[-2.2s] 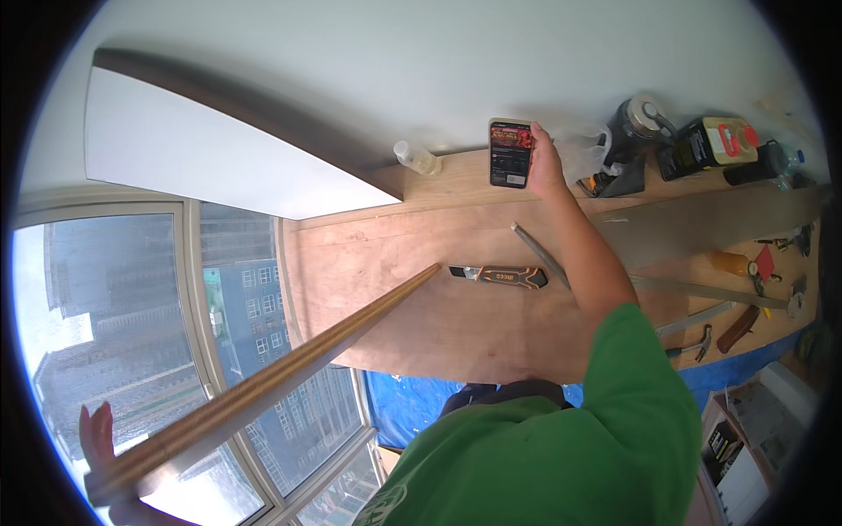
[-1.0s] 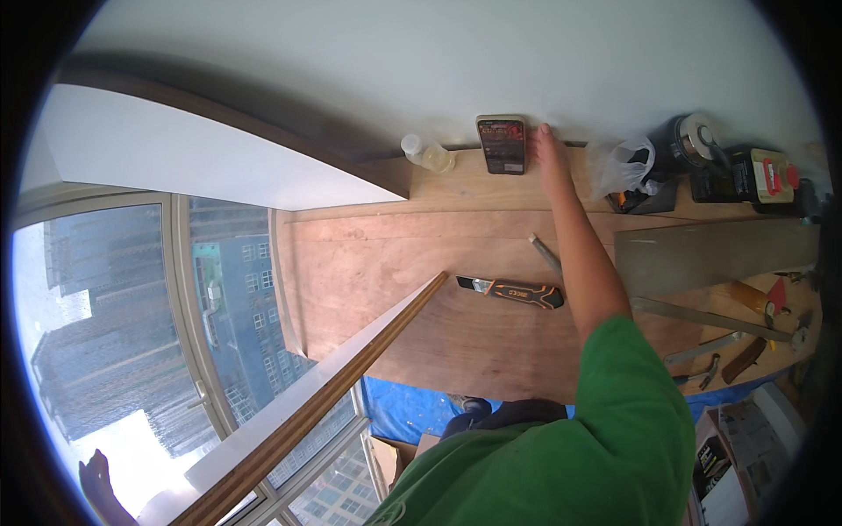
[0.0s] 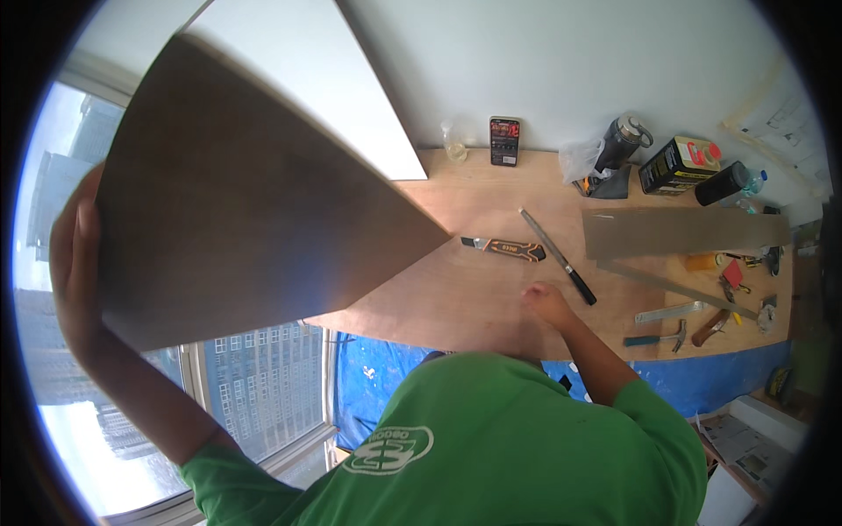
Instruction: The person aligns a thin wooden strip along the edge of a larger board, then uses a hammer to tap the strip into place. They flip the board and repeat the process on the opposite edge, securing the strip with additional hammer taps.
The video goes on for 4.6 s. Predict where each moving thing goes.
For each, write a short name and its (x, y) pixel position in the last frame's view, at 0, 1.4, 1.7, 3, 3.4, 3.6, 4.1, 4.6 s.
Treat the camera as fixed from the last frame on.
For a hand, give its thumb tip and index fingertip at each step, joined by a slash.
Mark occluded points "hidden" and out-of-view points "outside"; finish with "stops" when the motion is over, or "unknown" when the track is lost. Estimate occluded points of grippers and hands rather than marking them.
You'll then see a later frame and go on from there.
plywood board with dark brown and white faces: (250, 210) (246, 272) (293, 215) (363, 331) (320, 326) (275, 331) (196, 264) (240, 245)
left hand: (85, 211)/(103, 172) (156, 159)/(160, 103) (155, 136)/(136, 107) (274, 329)/(202, 289) (263, 262)/(206, 208) (259, 199)/(203, 141) (268, 263)/(225, 250) (286, 325)/(251, 313)
right hand: (522, 294)/(524, 297) (539, 391)/(545, 393) (547, 361)/(549, 367) (536, 342)/(535, 346) (538, 324)/(537, 329) (506, 276)/(503, 260) (163, 179)/(155, 109) (230, 74)/(251, 8)

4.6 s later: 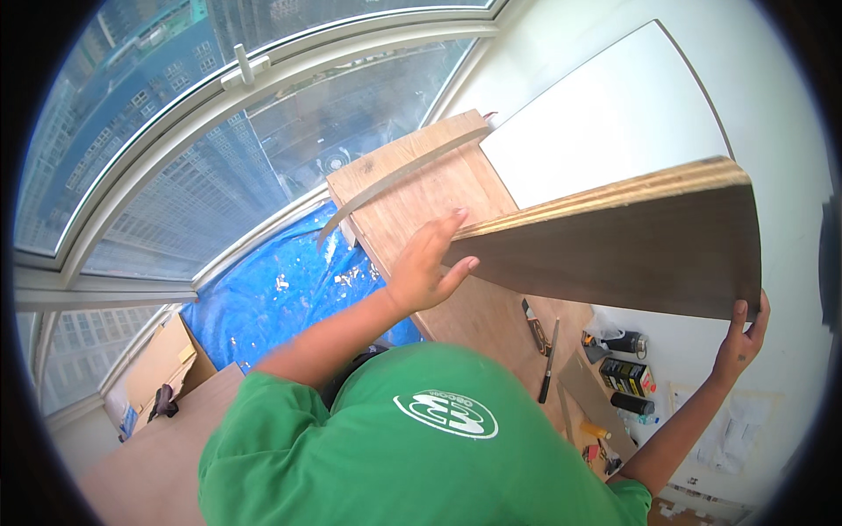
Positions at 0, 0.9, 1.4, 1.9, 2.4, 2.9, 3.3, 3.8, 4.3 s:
plywood board with dark brown and white faces: (631, 243) (535, 197) (623, 352) (584, 424) (560, 424) (549, 427) (549, 423) (522, 415) (507, 408)
left hand: (472, 262)/(465, 213) (470, 238)/(470, 224) (596, 263)/(611, 237) (565, 370)/(588, 364) (547, 386)/(563, 379) (534, 382)/(549, 379) (530, 379)/(544, 377) (523, 376)/(538, 372) (521, 371)/(536, 363)

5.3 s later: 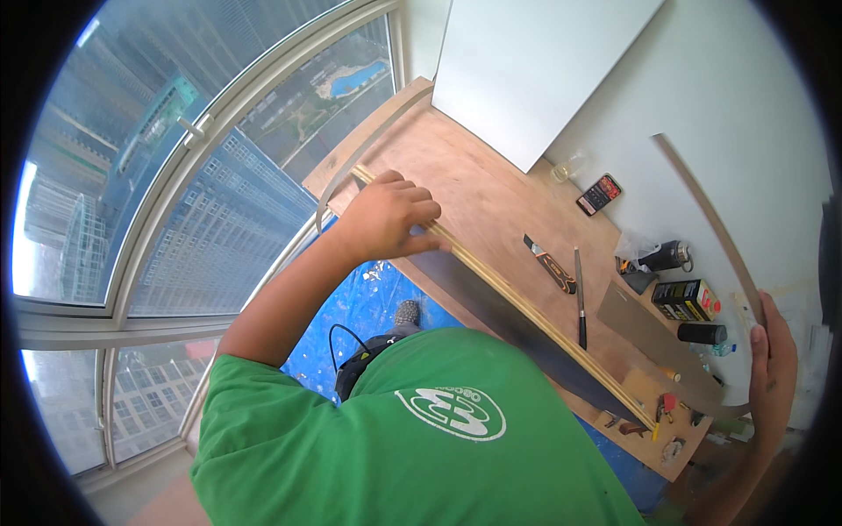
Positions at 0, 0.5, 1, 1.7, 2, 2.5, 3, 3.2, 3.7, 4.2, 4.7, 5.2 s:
plywood board with dark brown and white faces: (507, 309) (464, 274) (469, 276) (447, 265) (437, 253) (427, 256) stops
thin wood-grain edging strip: (755, 302) (780, 267) (705, 266) (558, 263) (538, 252) (491, 230) (493, 223) (540, 234) (493, 224) (494, 221) (497, 222) (495, 228)
left hand: (438, 244)/(425, 223) (408, 193)/(370, 153) (378, 178)/(379, 160) (379, 183)/(383, 162) (371, 180)/(383, 166) (364, 179)/(381, 164) (372, 182)/(385, 166) (374, 184)/(385, 166) stops
right hand: (760, 328)/(766, 295) (774, 283)/(779, 231) unknown

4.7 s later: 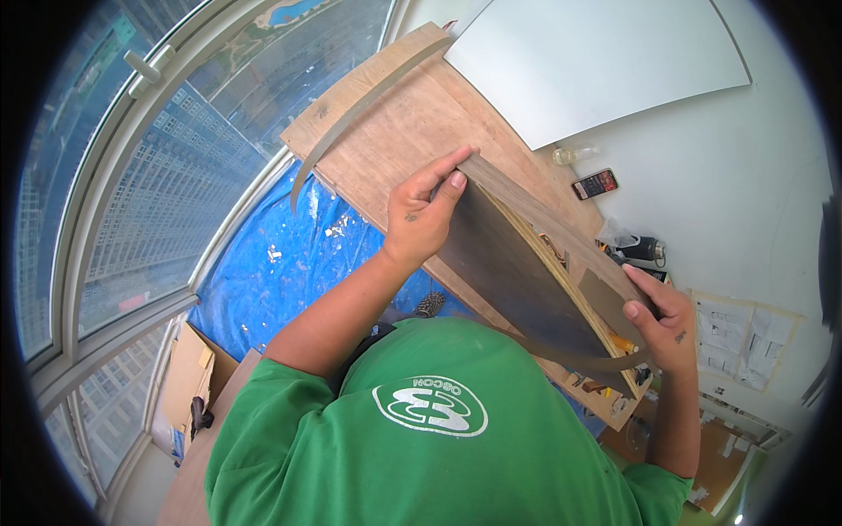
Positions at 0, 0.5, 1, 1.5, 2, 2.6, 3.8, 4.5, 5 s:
plywood board with dark brown and white faces: (524, 276) (520, 274) (518, 269) (518, 266) (515, 261) stops
thin wood-grain edging strip: (618, 274) (611, 275) (605, 275) (596, 285) (596, 280) (593, 277) (586, 278) (576, 280) (577, 280)
right hand: (626, 308)/(629, 270) (618, 306)/(622, 269) (611, 307)/(615, 269) (602, 310)/(604, 273) (600, 308)/(603, 270) (600, 305)/(603, 267) (588, 303)/(591, 268) (576, 305)/(582, 271) (579, 305)/(583, 271)

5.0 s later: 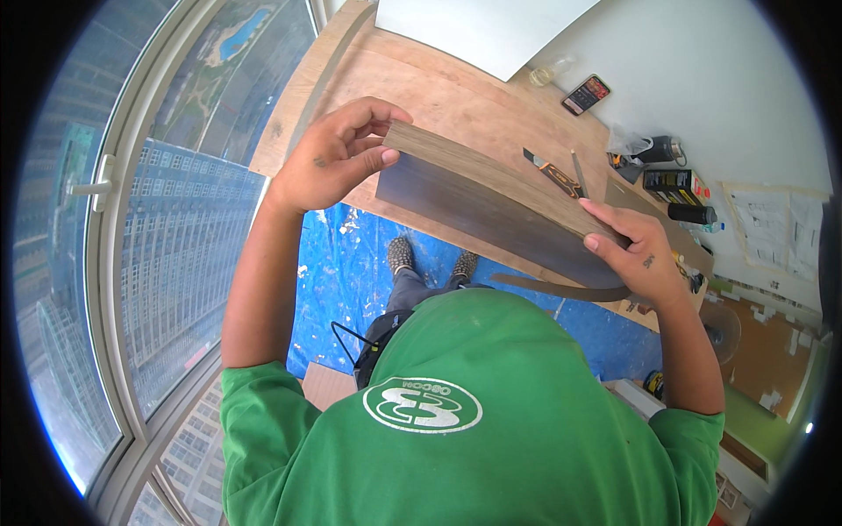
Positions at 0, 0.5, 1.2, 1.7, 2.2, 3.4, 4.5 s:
plywood board with dark brown and white faces: (493, 214) (490, 210) (494, 209) (496, 209) (495, 210) (506, 218) (514, 217)
left hand: (395, 153)/(407, 118) (394, 144)/(394, 113) (396, 123)/(397, 125) (392, 118)/(389, 129) (378, 118)/(383, 118) (434, 173)/(449, 138) (440, 171)/(450, 137)

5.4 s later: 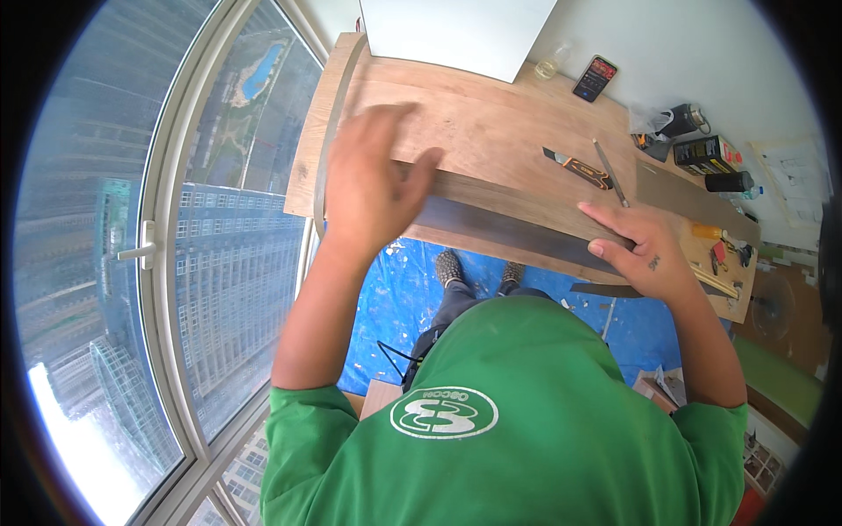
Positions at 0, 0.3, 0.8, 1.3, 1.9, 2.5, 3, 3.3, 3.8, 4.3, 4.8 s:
plywood board with dark brown and white faces: (507, 230) (498, 228) (500, 226) (551, 244) (612, 259) (634, 251) (626, 246) (650, 252) (680, 268) (649, 272) (630, 264)
thin wood-grain edging strip: (572, 220) (570, 220) (572, 219) (584, 228) (628, 246) (639, 251) (628, 255) (651, 262) (680, 274) (683, 287) (644, 297)
left hand: (434, 148)/(416, 126) (381, 163)/(376, 172) (381, 166)/(375, 161) (497, 218)/(503, 187) (499, 219)/(502, 189) (529, 237)/(524, 203) (527, 242)/(527, 205) (521, 242)/(519, 205) (512, 234)/(496, 197) (547, 264)/(555, 224) (557, 282)/(561, 238)
right hand: (596, 248)/(585, 205) (596, 247)/(586, 205) (596, 247)/(586, 202) (590, 254)/(580, 209) (707, 302)/(711, 279) (721, 293)/(735, 289) (707, 296)/(719, 293) (722, 300)/(727, 296) (743, 303)/(746, 305) (744, 315)/(747, 318) (740, 321)/(745, 324)

